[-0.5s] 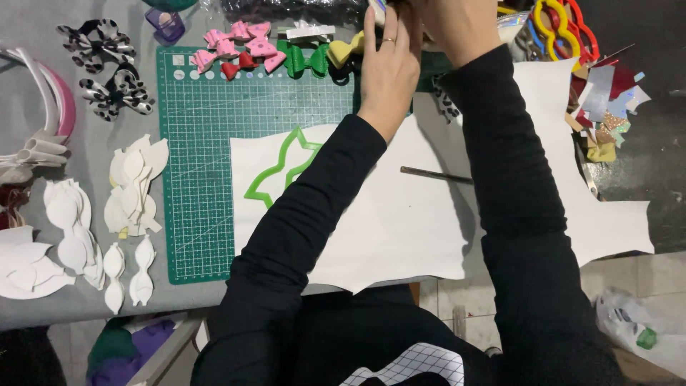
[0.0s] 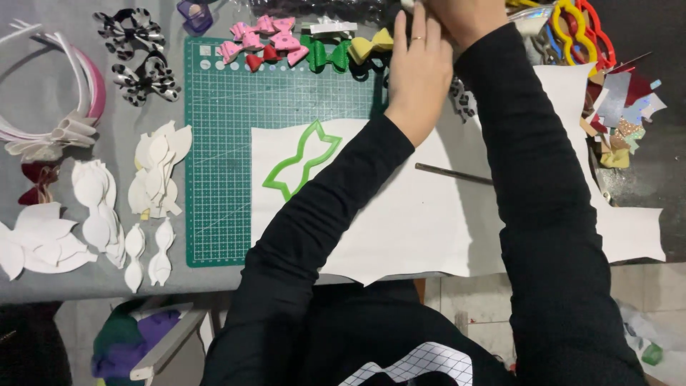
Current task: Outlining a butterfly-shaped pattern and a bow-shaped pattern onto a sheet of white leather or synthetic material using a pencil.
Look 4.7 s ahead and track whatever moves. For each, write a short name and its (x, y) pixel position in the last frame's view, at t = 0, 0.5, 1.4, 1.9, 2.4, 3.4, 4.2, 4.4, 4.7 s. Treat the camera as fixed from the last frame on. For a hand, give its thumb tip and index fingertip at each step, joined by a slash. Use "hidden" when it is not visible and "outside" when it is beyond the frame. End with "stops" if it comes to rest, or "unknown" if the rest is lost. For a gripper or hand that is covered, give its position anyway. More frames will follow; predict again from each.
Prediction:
green bow-shaped cutter: (303, 161) (303, 161) (290, 135) hidden hidden hidden hidden hidden hidden
tan butterfly template: hidden hidden (302, 217) (288, 213) (286, 206) (274, 216) (297, 210) (303, 209) (287, 153)
yellow bow-shaped cutter: (573, 32) (573, 32) (573, 32) (573, 32) (573, 32) outside (404, 232) (376, 269) (399, 226)
beige storage bin: (445, 15) outside stops
left hand: (433, 59)/(433, 29) (417, 150)/(409, 79) (284, 213)/(291, 209) (275, 210)/(283, 198) (271, 205)/(281, 195) (261, 213)/(269, 203) (282, 215)/(289, 199) (288, 213)/(298, 194) (273, 172)/(272, 155)

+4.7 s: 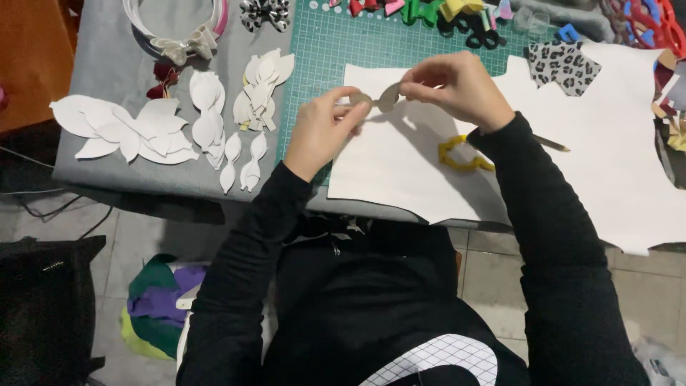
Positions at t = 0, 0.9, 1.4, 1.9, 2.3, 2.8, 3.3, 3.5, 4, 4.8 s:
left hand: (365, 109)/(362, 101) (380, 136)/(359, 94) (368, 120)/(353, 88) (367, 111)/(354, 91) (366, 110)/(354, 90) (366, 110)/(354, 90) (366, 111)/(354, 91) (366, 110)/(354, 90) (367, 109)/(354, 91) (408, 127)/(380, 94)
right hand: (407, 94)/(406, 85) (395, 84)/(399, 94) (387, 108)/(405, 81) (388, 112)/(405, 86) (389, 110)/(405, 84) (390, 108)/(405, 82) stops

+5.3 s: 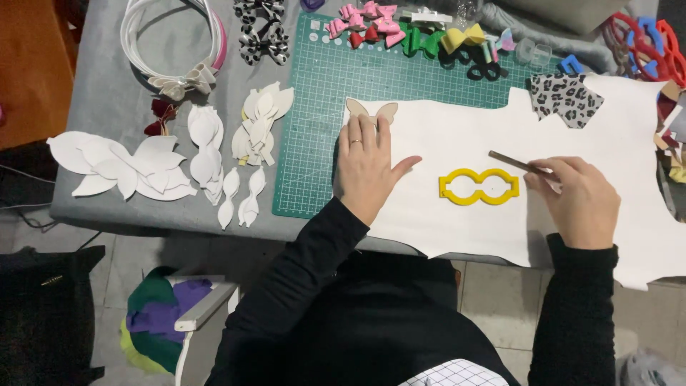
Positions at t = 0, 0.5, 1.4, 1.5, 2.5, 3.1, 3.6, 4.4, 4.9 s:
yellow bow-shaped cutter: (479, 187) (472, 190) (516, 158) stops
dark pencil: (528, 167) (513, 186) (449, 48) (442, 57) (430, 75) (404, 91) (395, 84) (375, 66) (422, 49)
right hand: (530, 176)/(538, 171) (497, 188)/(491, 168) (434, 58)/(444, 46) (427, 63)/(439, 55) (403, 85)/(423, 76) (383, 108)/(397, 91) (373, 105)/(386, 88) (354, 88)/(366, 71) (388, 66)/(405, 53)

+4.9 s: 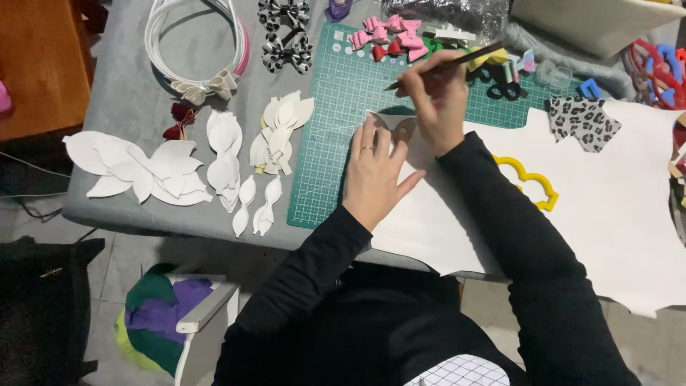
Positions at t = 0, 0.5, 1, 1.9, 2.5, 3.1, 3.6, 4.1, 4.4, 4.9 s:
tan butterfly template: (390, 129) (399, 121) (402, 124) (404, 124) (406, 124) (403, 125) (396, 129) (393, 128) stops
dark pencil: (445, 65) (483, 83) (474, 92) (462, 109) (456, 115) (452, 119) (448, 109) (442, 101) (433, 109) (425, 112)
left hand: (424, 173)/(400, 135) (398, 128)/(398, 125) (400, 129)/(403, 122) (403, 129)/(406, 122) (402, 129)/(410, 121) (402, 126)/(410, 119) (396, 124)/(408, 118) (388, 126)/(404, 120) stops
right hand: (407, 79)/(425, 67) (450, 96)/(468, 85) (443, 97)/(462, 91) (432, 112)/(448, 108) (425, 121)/(440, 113) (420, 128)/(434, 118) (415, 125)/(428, 117) (408, 121)/(421, 112) (403, 122)/(417, 111) (396, 128)/(405, 117)

